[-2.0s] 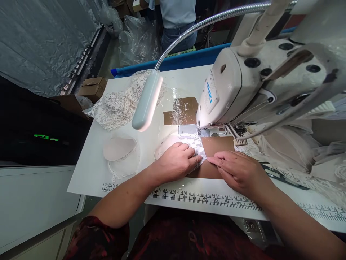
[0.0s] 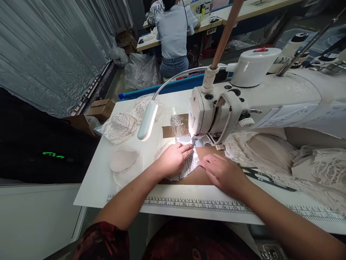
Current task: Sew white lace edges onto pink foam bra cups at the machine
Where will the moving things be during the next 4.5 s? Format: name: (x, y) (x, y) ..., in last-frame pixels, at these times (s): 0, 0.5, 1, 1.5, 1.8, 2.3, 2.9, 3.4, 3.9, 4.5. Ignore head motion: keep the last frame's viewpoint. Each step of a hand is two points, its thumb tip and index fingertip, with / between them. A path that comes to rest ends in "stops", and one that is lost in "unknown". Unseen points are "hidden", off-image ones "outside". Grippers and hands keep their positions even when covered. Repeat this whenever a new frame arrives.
pink foam bra cup with white lace: (178, 160) (175, 145) (174, 143) (174, 143) (178, 160) (179, 160) (183, 162) (182, 162) (182, 162) (180, 152)
left hand: (184, 158)/(193, 150) (184, 148)/(192, 143) (186, 149)/(193, 145) (184, 147)/(188, 141) (188, 153)/(188, 151) (191, 155)/(193, 149) (194, 156)/(194, 150) (194, 158)/(193, 154) (193, 163)/(194, 151) (187, 156)/(194, 150)
right hand: (206, 165)/(200, 167) (204, 156)/(195, 153) (206, 154)/(194, 148) (204, 152)/(194, 148) (206, 153)/(196, 149) (206, 156)/(195, 153) (205, 156)/(196, 154) (206, 157)/(196, 155) (206, 157)/(197, 155) (204, 155)/(196, 153)

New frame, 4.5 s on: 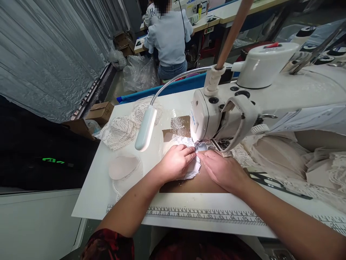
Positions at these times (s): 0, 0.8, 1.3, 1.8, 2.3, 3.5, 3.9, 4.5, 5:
pink foam bra cup with white lace: (182, 157) (178, 148) (177, 148) (179, 148) stops
left hand: (190, 162)/(197, 154) (192, 157)/(196, 149) (195, 168)/(196, 157) (195, 164)/(197, 156) (195, 165)/(197, 155) (193, 160)/(187, 162) (192, 160)/(186, 164) (195, 163)/(195, 161) (196, 165)/(196, 162)

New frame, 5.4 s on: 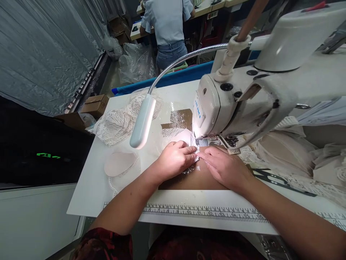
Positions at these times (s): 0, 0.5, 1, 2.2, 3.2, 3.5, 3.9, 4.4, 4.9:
pink foam bra cup with white lace: (180, 145) (179, 142) (179, 141) (168, 133) (160, 130) stops
pink foam bra cup with white lace: (121, 168) (121, 168) (121, 168) (121, 168) (196, 177) (194, 176) (191, 172) (186, 165) (186, 166)
left hand: (196, 159)/(196, 158) (197, 158)/(196, 150) (196, 159)/(195, 151) (176, 142)/(175, 130) (193, 164)/(194, 153) (200, 167)/(199, 159) (199, 163)/(197, 148) (192, 159)/(196, 149) (198, 169)/(198, 155)
right hand: (209, 158)/(198, 154) (208, 153)/(199, 146) (209, 156)/(199, 153) (204, 158)/(195, 153) (207, 168)/(204, 172) (206, 162)/(201, 159) (206, 156)/(200, 154) (208, 153)/(200, 150) (213, 155)/(201, 150)

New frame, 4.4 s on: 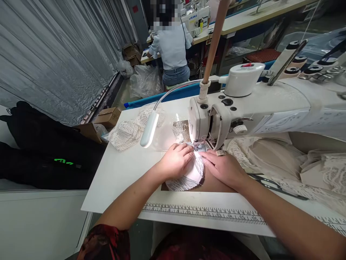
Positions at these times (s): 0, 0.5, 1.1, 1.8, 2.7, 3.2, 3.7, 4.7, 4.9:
pink foam bra cup with white lace: (186, 169) (186, 170) (183, 167) (182, 163) (181, 160) (181, 157) (180, 151) stops
left hand: (191, 162)/(195, 154) (196, 172)/(196, 160) (192, 166)/(194, 157) (190, 166)/(199, 159) (189, 163)/(197, 155) (189, 160)/(196, 152) (189, 157)/(193, 149) (188, 162)/(195, 155) (192, 163)/(196, 153)

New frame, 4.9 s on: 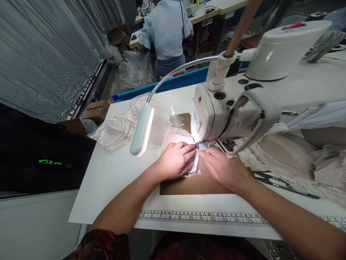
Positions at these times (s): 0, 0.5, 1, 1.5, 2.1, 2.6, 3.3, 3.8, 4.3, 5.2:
pink foam bra cup with white lace: (180, 150) (179, 149) (179, 149) (179, 148) (179, 148) (179, 147) (177, 143) (175, 141) (181, 158) (180, 156)
left hand: (194, 163)/(197, 151) (197, 166)/(197, 151) (193, 169)/(196, 161) (191, 170)/(197, 165) (192, 169)/(198, 164) (196, 164)/(197, 155) (192, 158)/(198, 151) (192, 155)/(194, 144) (199, 167)/(196, 157) (200, 167)/(200, 154)
right hand: (210, 159)/(199, 154) (213, 163)/(202, 161) (211, 169)/(198, 168) (212, 170)/(200, 169) (212, 170)/(200, 168) (211, 169)/(200, 169) (212, 160)/(199, 152) (212, 159)/(197, 152) (216, 159)/(205, 155) (209, 170)/(202, 167)

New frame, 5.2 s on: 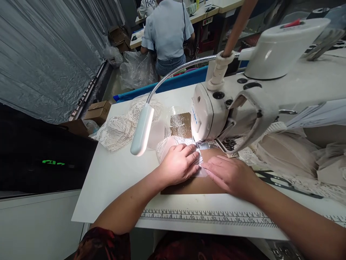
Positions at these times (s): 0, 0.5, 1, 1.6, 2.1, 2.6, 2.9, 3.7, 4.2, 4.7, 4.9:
pink foam bra cup with white lace: (181, 156) (179, 152) (178, 150) (174, 142) (167, 142) (188, 184) (185, 177) (184, 192) (187, 189) (188, 175) (188, 171)
small black thread snips: (263, 175) (263, 175) (263, 175) (263, 175) (268, 178) (274, 182) (277, 184) (206, 169) (207, 160) (212, 173) (213, 173)
left hand: (201, 167)/(200, 154) (198, 165)/(199, 151) (197, 162)/(199, 151) (188, 150)/(191, 142) (183, 149)/(182, 138) (195, 197)/(200, 182) (181, 165)/(177, 143) (186, 172)/(189, 168) (189, 173)/(191, 170) (192, 157)/(190, 156) (190, 152)/(189, 144)
right hand: (209, 169)/(202, 167) (209, 167)/(202, 162) (209, 167)/(201, 162) (203, 160)/(196, 155) (230, 180)/(220, 170) unknown

